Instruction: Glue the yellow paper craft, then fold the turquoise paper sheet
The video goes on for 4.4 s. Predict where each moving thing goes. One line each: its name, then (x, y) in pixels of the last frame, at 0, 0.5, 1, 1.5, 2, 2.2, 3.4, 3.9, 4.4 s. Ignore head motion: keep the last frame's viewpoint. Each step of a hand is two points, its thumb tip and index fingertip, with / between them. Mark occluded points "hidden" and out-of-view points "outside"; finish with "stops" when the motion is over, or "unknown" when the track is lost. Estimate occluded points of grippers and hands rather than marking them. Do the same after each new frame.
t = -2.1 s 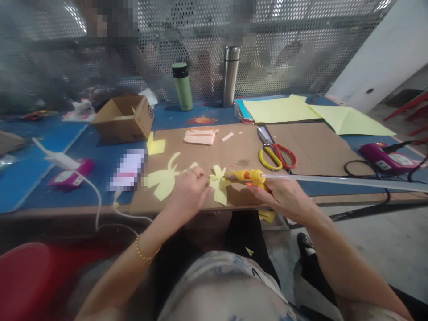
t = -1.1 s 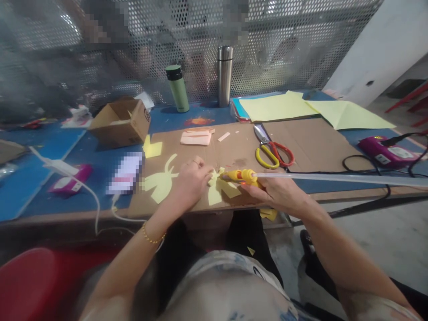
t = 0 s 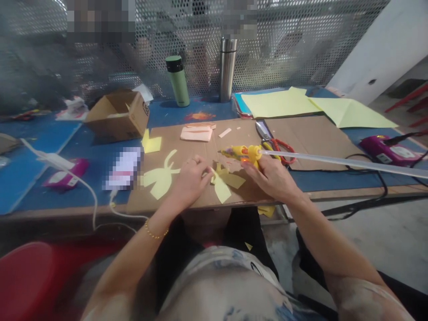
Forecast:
yellow hot glue gun: (247, 153) (269, 169) (239, 156) (234, 160) (235, 160) (235, 160) hidden (235, 159) (235, 159)
yellow paper bow with loops: (222, 180) (222, 178) (220, 178) (213, 185) (216, 186) (215, 186) (213, 188) (210, 189) (211, 192)
left hand: (209, 171)/(209, 175) (224, 205)/(223, 195) (209, 192)/(212, 195) (191, 195)/(194, 198) (203, 179)/(210, 175) (208, 166)/(207, 173) (206, 179)/(208, 176) (206, 179)/(208, 176) (205, 188)/(206, 187)
right hand: (242, 161)/(256, 174) (266, 180)/(261, 174) (252, 163)/(243, 155) (246, 165)/(240, 158) (246, 167)/(244, 164) (245, 166)/(243, 165) (210, 170)/(213, 176) (212, 177)/(218, 185) (212, 179)/(219, 188)

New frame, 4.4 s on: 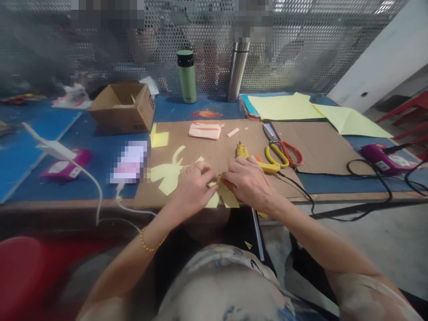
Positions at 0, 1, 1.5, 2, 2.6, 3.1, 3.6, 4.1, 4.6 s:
yellow paper bow with loops: (220, 189) (218, 188) (220, 188) (222, 190) (222, 178) (222, 176) (215, 177) (198, 161) (190, 158)
left hand: (215, 185)/(215, 184) (212, 185)/(219, 179) (213, 184)/(218, 181) (216, 184)/(221, 180) (207, 177)/(209, 162) (220, 182)/(207, 152) (212, 177)/(205, 155) (199, 168)/(189, 153) (199, 164)/(190, 157)
right hand: (223, 176)/(228, 185) (225, 183)/(226, 192) (226, 184)/(228, 191) (231, 186)/(230, 191) (238, 181)/(232, 179) (235, 176)/(228, 178) (264, 169)/(253, 168) (271, 163)/(265, 166) (254, 165)/(251, 169)

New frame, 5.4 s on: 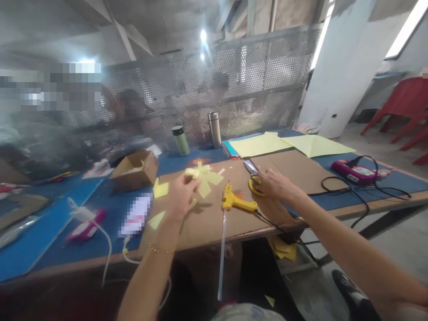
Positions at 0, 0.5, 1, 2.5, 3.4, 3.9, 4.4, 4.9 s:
yellow paper bow with loops: (202, 176) (211, 171) (191, 164) (201, 198) (198, 199) (187, 201) (196, 202) (196, 203)
scissors with red and yellow handles: (255, 177) (260, 175) (257, 175) (235, 237) (242, 235) (244, 246) stops
left hand: (202, 178)/(197, 180) (209, 172)/(208, 170) (192, 165)/(188, 163) (210, 202)/(203, 200) (203, 200)/(200, 201) (191, 202)/(189, 198) (197, 205)/(198, 201) (199, 205)/(199, 202)
right hand: (255, 183)/(258, 181) (260, 181)/(257, 172) (251, 187)/(247, 178) (223, 238)/(219, 227) (231, 238)/(227, 227) (236, 264)/(239, 254) (234, 267)/(233, 251) (237, 265)/(233, 252)

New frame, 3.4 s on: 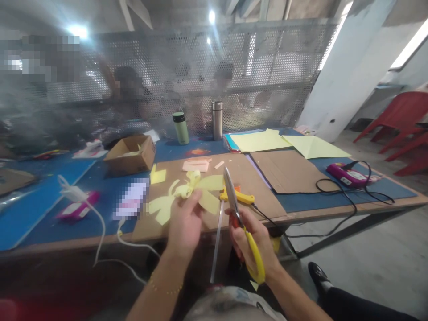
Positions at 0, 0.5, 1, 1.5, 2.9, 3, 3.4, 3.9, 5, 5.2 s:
yellow paper bow with loops: (199, 187) (188, 188) (196, 191) (196, 191) (200, 199) (200, 199) (190, 186) (194, 187) (198, 191) (200, 192)
scissors with red and yellow handles: (241, 225) (242, 235) (241, 237) (240, 236) (242, 237) (242, 237) (239, 241) (233, 241) stops
left hand: (205, 188)/(200, 190) (193, 190)/(190, 186) (197, 193)/(198, 190) (199, 193)/(199, 190) (202, 206)/(193, 209) (202, 206)/(194, 209) (189, 191)/(184, 196) (193, 193)/(190, 196) (197, 197)/(195, 202) (199, 198)/(196, 202)
right hand: (230, 227)/(225, 217) (232, 251)/(234, 243) (231, 254)/(228, 239) (234, 253)/(228, 240) (233, 251)/(228, 239) (233, 251)/(229, 239) (234, 255)/(229, 250) (226, 254)/(216, 237) stops

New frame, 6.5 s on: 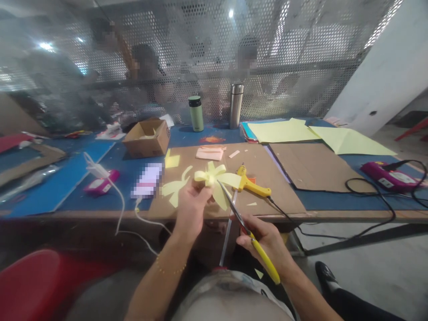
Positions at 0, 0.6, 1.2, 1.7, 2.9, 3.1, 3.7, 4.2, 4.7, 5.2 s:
yellow paper bow with loops: (215, 179) (210, 185) (217, 193) (216, 196) (218, 195) (218, 195) (192, 159) (217, 161) (219, 167) (215, 170)
scissors with red and yellow handles: (246, 229) (257, 230) (259, 235) (260, 236) (263, 238) (263, 238) (254, 219) (264, 229) (260, 223) (263, 224)
left hand: (216, 184)/(211, 184) (209, 190)/(210, 187) (215, 197)/(216, 196) (215, 199)/(215, 198) (217, 201)/(217, 193) (217, 201)/(218, 195) (201, 164)/(195, 168) (229, 167)/(221, 174) (231, 173)/(223, 174) (230, 177)/(219, 175)
right hand: (234, 237)/(228, 225) (246, 245)/(240, 227) (250, 250)/(246, 236) (252, 252)/(245, 238) (255, 258)/(242, 238) (255, 257)/(242, 239) (246, 230)/(241, 220) (251, 235)/(237, 216) (251, 232)/(237, 217) (254, 227)/(238, 215)

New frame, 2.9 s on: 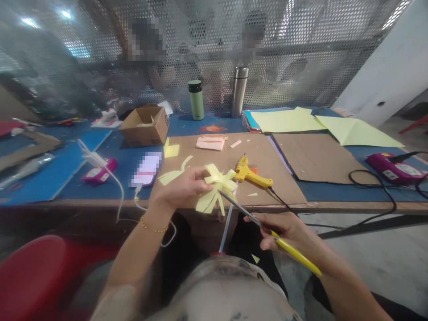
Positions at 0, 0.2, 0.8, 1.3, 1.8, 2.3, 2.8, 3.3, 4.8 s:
yellow paper bow with loops: (218, 185) (218, 185) (192, 147) (219, 149) (220, 156) (216, 159) (227, 171) (232, 174) (226, 154)
scissors with red and yellow handles: (263, 227) (263, 227) (254, 209) (260, 217) (257, 212) (261, 214) (261, 208) (262, 208) (285, 151)
left hand: (217, 191)/(217, 183) (217, 191)/(218, 185) (201, 153)/(194, 157) (230, 156)/(222, 164) (232, 162)/(224, 164) (231, 167)/(219, 164) (238, 179)/(224, 179) (242, 182)/(232, 177) (218, 157)/(222, 156)
right hand: (254, 246)/(241, 227) (255, 245)/(241, 228) (245, 220)/(241, 210) (252, 225)/(237, 206) (252, 222)/(236, 207) (254, 217)/(238, 205) (257, 210)/(241, 203) (253, 208)/(244, 210) (234, 150)/(234, 154)

